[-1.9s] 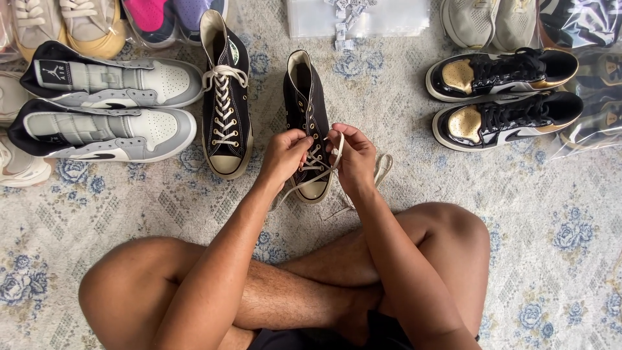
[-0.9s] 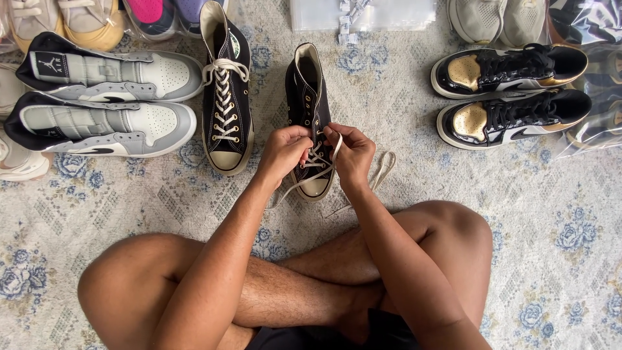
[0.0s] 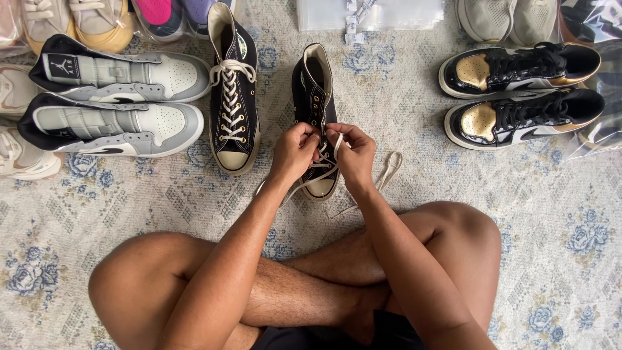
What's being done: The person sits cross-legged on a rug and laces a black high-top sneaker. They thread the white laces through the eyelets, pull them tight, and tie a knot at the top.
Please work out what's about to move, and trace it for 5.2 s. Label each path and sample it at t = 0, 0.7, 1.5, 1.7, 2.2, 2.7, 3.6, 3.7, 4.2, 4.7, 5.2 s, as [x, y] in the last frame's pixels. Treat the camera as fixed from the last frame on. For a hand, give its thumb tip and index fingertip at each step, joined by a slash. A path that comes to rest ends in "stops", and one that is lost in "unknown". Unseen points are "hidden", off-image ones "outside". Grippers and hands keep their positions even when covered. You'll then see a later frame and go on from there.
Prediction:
white shoelace: [326, 167] [322, 167] [316, 159] [316, 157] [317, 160] [321, 167] [322, 178] [323, 178] [329, 160] [330, 158] [322, 165]
left hand: [316, 139]/[321, 137] [317, 137]/[321, 138] [272, 132]/[276, 131] [259, 145]/[255, 140] [304, 178]/[301, 176] [300, 183]/[306, 175] [313, 187]/[322, 167] [314, 189]/[322, 167] [294, 146]/[290, 133] [292, 147]/[288, 149] [191, 134]/[197, 141]
right hand: [326, 132]/[330, 124] [328, 132]/[330, 129] [334, 131]/[334, 133] [333, 131]/[334, 132] [336, 157]/[326, 144] [337, 162]/[334, 155] [325, 201]/[315, 186] [331, 199]/[324, 191] [381, 169]/[377, 167] [403, 162]/[397, 157] [375, 135]/[378, 162]

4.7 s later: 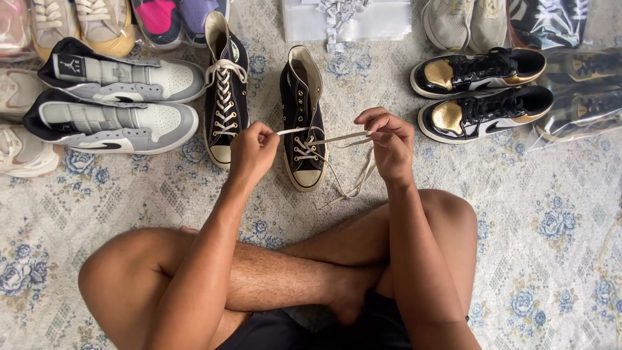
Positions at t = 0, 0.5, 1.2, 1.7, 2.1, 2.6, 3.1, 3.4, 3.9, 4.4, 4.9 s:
white shoelace: [313, 144] [305, 143] [297, 130] [297, 146] [298, 145] [300, 148] [299, 151] [294, 148] [291, 149] [295, 153] [301, 159]
left hand: [278, 139]/[275, 142] [190, 116]/[195, 122] [28, 122]/[55, 121] [282, 140]/[288, 131] [287, 143]/[285, 122] [284, 141]/[284, 128] [282, 142]/[278, 142] [244, 143]/[241, 150] [220, 163]/[217, 175] [268, 200]/[264, 209] [280, 210]/[276, 212]
right hand: [375, 139]/[370, 136] [349, 117]/[354, 142] [318, 112]/[321, 137] [310, 153]/[318, 149] [309, 156]/[311, 155] [319, 166]/[326, 169] [319, 167]/[327, 173] [322, 166]/[326, 172] [321, 166]/[325, 171] [314, 164]/[322, 162] [310, 132]/[311, 137]

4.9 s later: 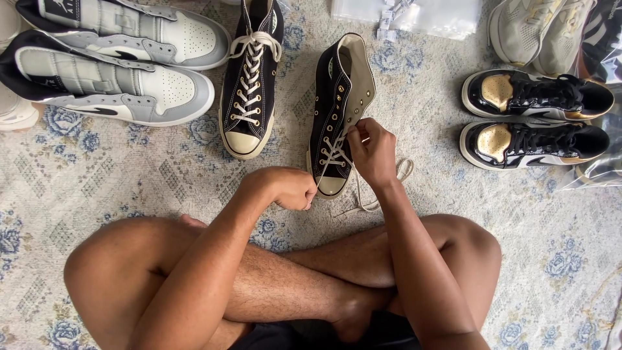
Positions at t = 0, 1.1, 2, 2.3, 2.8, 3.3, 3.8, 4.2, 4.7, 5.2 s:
white shoelace: [332, 156] [336, 155] [341, 152] stops
left hand: [301, 209]/[295, 210] [315, 154]/[305, 169] [324, 160]/[319, 160] [322, 159]/[318, 156] [327, 154]/[324, 158] [330, 158]/[324, 165] [320, 204]/[297, 209] [335, 165]/[328, 178] [337, 133]/[324, 122] [323, 131]/[339, 107]
right hand: [353, 130]/[352, 135] [356, 130]/[349, 128] [367, 114]/[359, 116] [372, 113]/[366, 116] [368, 113]/[360, 118] [367, 113]/[360, 119] [370, 113]/[363, 117] [367, 113]/[360, 117] [354, 118]/[358, 116] [353, 120]/[356, 120]

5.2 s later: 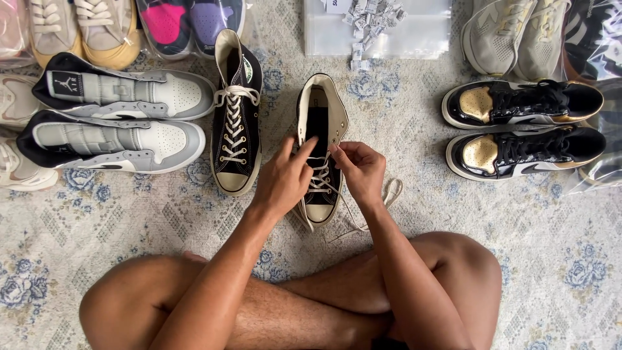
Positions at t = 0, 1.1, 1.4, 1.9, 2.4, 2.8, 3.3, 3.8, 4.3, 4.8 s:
white shoelace: [320, 179] [320, 179] [320, 182] [322, 180] [336, 171] [347, 163] [336, 169] [322, 177] [320, 180] [322, 183]
left hand: [305, 161]/[318, 138] [311, 207]/[310, 213] [324, 230]/[321, 239] [331, 224]/[329, 229] [322, 185]/[329, 176] [329, 190]/[337, 182] [321, 191]/[317, 193] [309, 172]/[300, 183] [298, 167]/[280, 179] [320, 233]/[323, 232]
right hand: [331, 149]/[335, 148] [333, 146]/[335, 150] [334, 146]/[336, 153] [334, 177]/[332, 185] [420, 139]/[405, 155] [577, 147]/[553, 158] [484, 144]/[484, 165] [337, 173]/[338, 160] [341, 188]/[342, 186] [341, 189]/[344, 188]

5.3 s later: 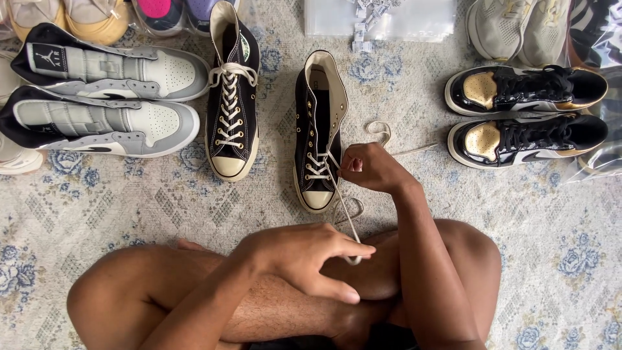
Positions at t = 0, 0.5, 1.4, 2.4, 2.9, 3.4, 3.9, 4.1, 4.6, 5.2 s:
left hand: [347, 303]/[370, 255] [320, 147]/[296, 145] [307, 147]/[301, 152] [298, 141]/[297, 141] [294, 136]/[297, 142] [293, 136]/[293, 143] [295, 136]/[293, 144] [295, 135]/[294, 142] [313, 147]/[304, 141] [314, 152]/[305, 140]
right hand: [343, 175]/[346, 174] [325, 140]/[335, 143] [325, 165]/[326, 165] [334, 151]/[340, 180] [335, 144]/[337, 106] [324, 157]/[309, 135] [331, 140]/[332, 125] [337, 152]/[338, 150] [328, 174]/[335, 177] [323, 152]/[332, 149]

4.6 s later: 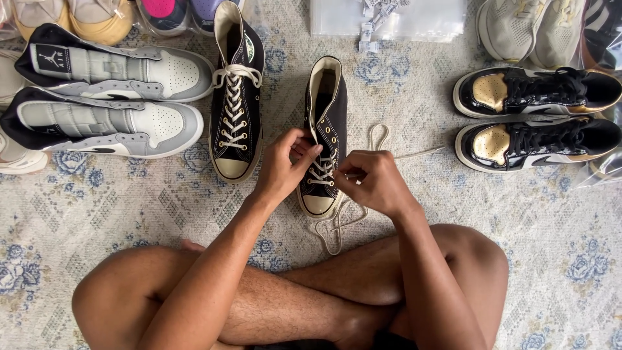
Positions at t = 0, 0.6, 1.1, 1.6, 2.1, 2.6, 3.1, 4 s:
left hand: [319, 147]/[310, 141] [320, 152]/[311, 140] [314, 150]/[309, 142] [322, 151]/[306, 145] [321, 151]/[307, 153] [333, 171]/[320, 175] [334, 172]/[335, 174] [325, 146]/[312, 138]
right hand: [335, 175]/[342, 179] [329, 153]/[339, 149] [347, 154]/[347, 159] [333, 175]/[332, 177] [347, 173]/[347, 176] [349, 172]/[351, 176] [348, 173]/[350, 178] [334, 138]/[347, 134]

